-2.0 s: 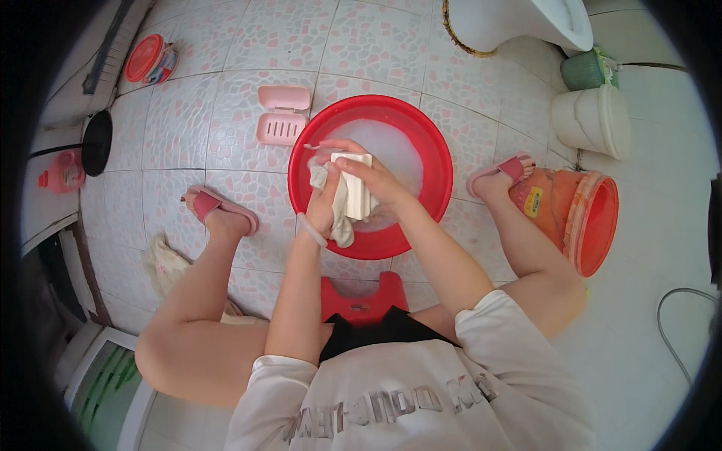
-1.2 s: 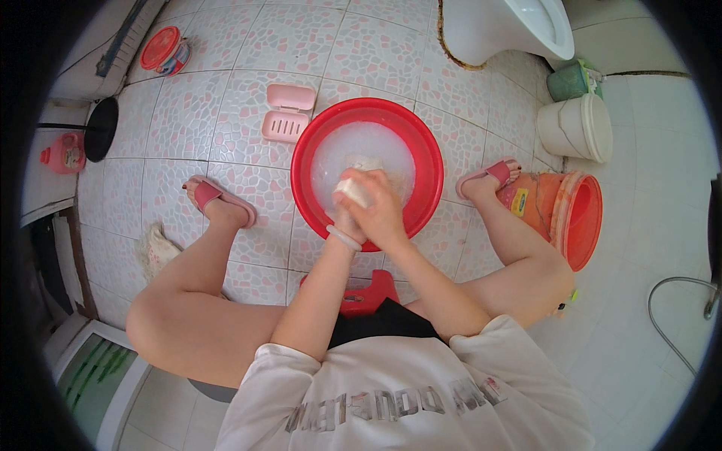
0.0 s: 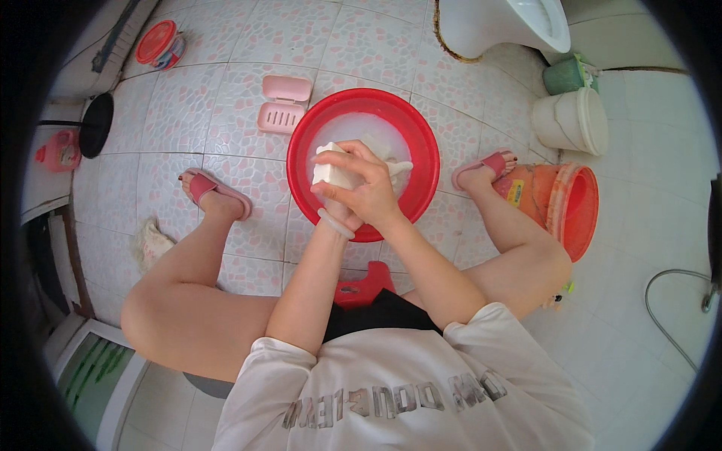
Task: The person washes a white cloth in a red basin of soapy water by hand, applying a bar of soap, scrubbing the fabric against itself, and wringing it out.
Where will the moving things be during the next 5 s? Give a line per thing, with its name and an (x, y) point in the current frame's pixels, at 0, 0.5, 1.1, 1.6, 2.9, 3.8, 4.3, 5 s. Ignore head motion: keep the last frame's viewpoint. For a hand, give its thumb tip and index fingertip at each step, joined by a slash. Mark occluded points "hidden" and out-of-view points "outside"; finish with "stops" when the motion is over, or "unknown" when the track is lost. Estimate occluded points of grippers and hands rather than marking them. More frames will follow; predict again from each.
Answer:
white ridged soap bar: (334, 171) (368, 155) (312, 138) (279, 126) (280, 114) stops
white cloth: (384, 167) (354, 199) (356, 202) (370, 171) (366, 177) (365, 187) (352, 172) (350, 172)
left hand: (326, 153)/(352, 145) (324, 152)/(358, 145) (330, 164)/(334, 155) (365, 173)/(368, 168) (337, 192)/(338, 177) (322, 160)/(343, 158) (321, 154)/(321, 148) (325, 150)/(332, 147)
right hand: (317, 188)/(320, 163) (414, 120)/(347, 109) (311, 120)/(301, 119) (269, 127)/(274, 125) (393, 172)/(383, 160) (317, 208)/(324, 188) (358, 158)/(368, 140) (354, 171)/(358, 173)

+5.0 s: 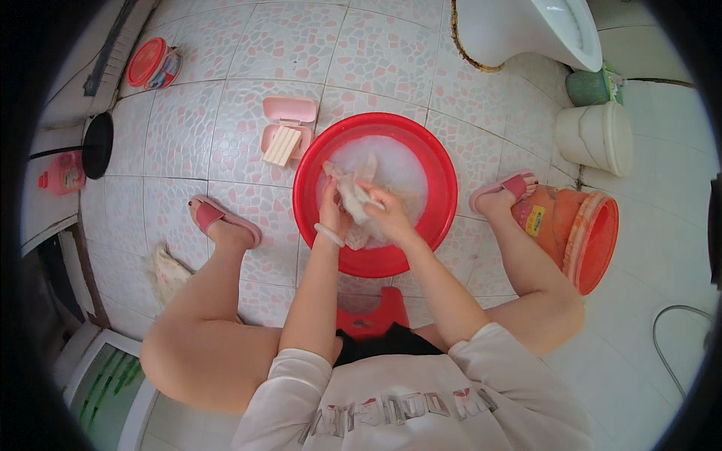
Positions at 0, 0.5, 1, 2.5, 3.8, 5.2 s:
white cloth: (361, 205) (374, 208) (378, 204) (386, 194) (386, 215) (401, 225)
left hand: (334, 181)/(342, 175) (349, 191)/(374, 191) (346, 188)/(360, 190) (352, 187)/(362, 186) (373, 193)/(389, 191) (452, 237)/(442, 231)
right hand: (365, 206)/(369, 208) (370, 214)/(372, 215) (346, 223)/(357, 224) (407, 203)/(401, 171) (384, 183)/(387, 190) (397, 147)/(413, 192)

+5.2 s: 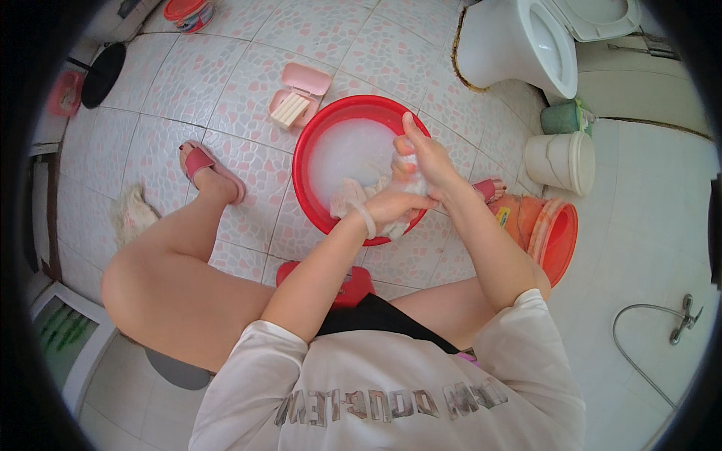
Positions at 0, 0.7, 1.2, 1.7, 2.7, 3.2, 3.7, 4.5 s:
white cloth: (389, 194) (366, 187) (379, 197) (375, 178) (371, 188) (375, 178) stops
left hand: (438, 201)/(429, 197) (409, 181)/(396, 175) (343, 205)/(316, 184) (329, 198)/(305, 190) (325, 158)/(318, 135) (343, 178)/(339, 158) (351, 185)/(349, 172) (329, 178)/(327, 172)
right hand: (407, 115)/(413, 154) (387, 126)/(387, 144) (419, 174)/(428, 156) (345, 214)/(336, 192) (373, 170)/(383, 161) (387, 161)/(382, 152) (301, 108)/(295, 99) (319, 129)/(300, 102)

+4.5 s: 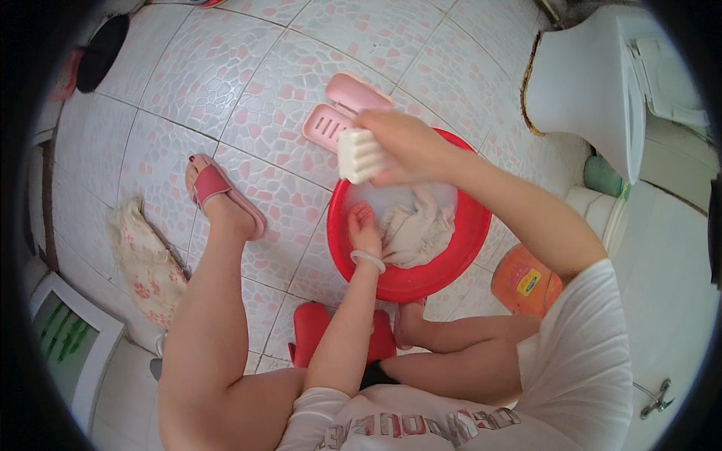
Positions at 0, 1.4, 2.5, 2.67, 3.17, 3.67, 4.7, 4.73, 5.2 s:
white ridged soap bar: (360, 156) (418, 204) (393, 217) (396, 216) (375, 206) (383, 223) (387, 214) (385, 214) (380, 213)
white cloth: (415, 229) (404, 244) (412, 244) (413, 245) (409, 237) (427, 237) (411, 242) (410, 243) (429, 233)
left hand: (368, 212)/(366, 204) (383, 218)/(378, 213) (404, 202)/(389, 177) (405, 211)/(389, 181) (388, 204)/(376, 182) (380, 191)/(391, 195) (374, 190)/(394, 183) (373, 189)/(393, 183) (380, 192)/(391, 201)
right hand: (377, 180)/(357, 139) (406, 214)/(416, 185) (389, 174)/(381, 188) (394, 170)/(388, 172) (416, 207)/(413, 188) (387, 204)/(392, 203) (398, 210)/(406, 187) (399, 213)/(406, 189) (391, 223)/(395, 212)

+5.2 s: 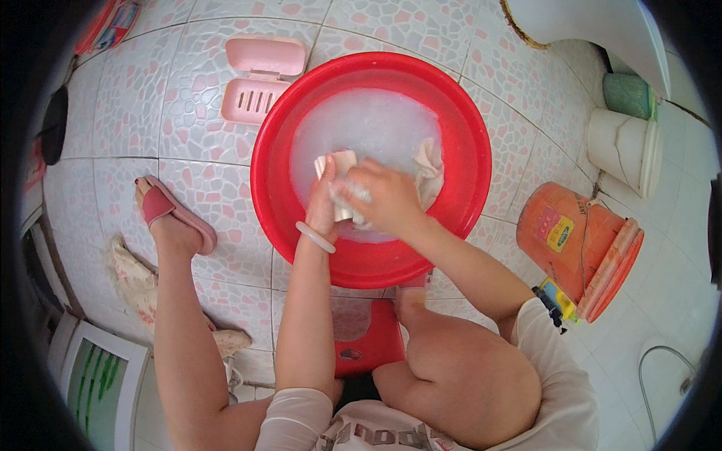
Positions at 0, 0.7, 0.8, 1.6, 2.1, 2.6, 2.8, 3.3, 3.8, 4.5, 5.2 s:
white ridged soap bar: (337, 180) (359, 198) (369, 202) (349, 188) (345, 175) (368, 197) (357, 196) (358, 192) (362, 191) (360, 182) (337, 179)
white cloth: (395, 194) (405, 194) (400, 207) (392, 213) (398, 189) (402, 186) (397, 161) (397, 161) (397, 161) (397, 161) (388, 172)
left hand: (327, 156)/(352, 161) (348, 160)/(366, 168) (356, 163)/(374, 173) (315, 157)/(351, 144) (326, 158)/(352, 151) (346, 165)/(382, 161) (316, 170)/(367, 146) (319, 178)/(368, 143) (338, 177)/(369, 141) (375, 201)/(374, 143) (352, 195)/(348, 139)
right hand: (350, 190)/(354, 175) (363, 173)/(375, 175) (369, 158)/(380, 162) (373, 165)/(370, 141) (342, 196)/(356, 184) (395, 129)/(397, 116) (394, 158)/(395, 154) (376, 190)/(386, 181) (379, 176)/(389, 172) (376, 179)/(389, 174) (399, 145)/(403, 141)

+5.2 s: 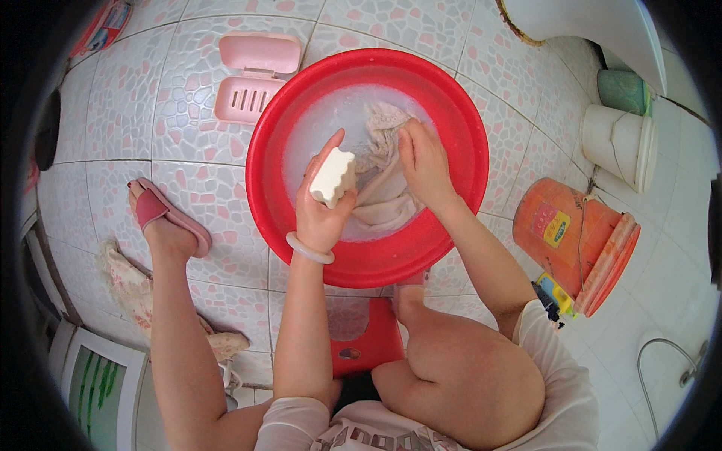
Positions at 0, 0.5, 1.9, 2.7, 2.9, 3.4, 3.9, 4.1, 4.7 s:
white ridged soap bar: (333, 177) (326, 176) (324, 178) (340, 180) (361, 183) (345, 188) (352, 183) stops
white cloth: (384, 169) (373, 185) (379, 181) (371, 177) (377, 188) (369, 183) (384, 181) (388, 190) (406, 162)
left hand: (348, 193)/(343, 137) (343, 191)/(331, 159) (344, 198)/(329, 167) (355, 193)/(346, 166) (360, 197)/(355, 169) (357, 194)/(348, 166) (359, 200)/(360, 159) (358, 200)/(358, 160) (353, 180)/(349, 156)
right hand: (395, 142)/(398, 138) (363, 165)/(358, 149) (386, 164)/(400, 128) (351, 181)/(359, 172) (359, 157)/(368, 151) (355, 170)/(364, 167) (388, 143)/(395, 134) (400, 137)/(399, 126) (360, 157)/(357, 197)

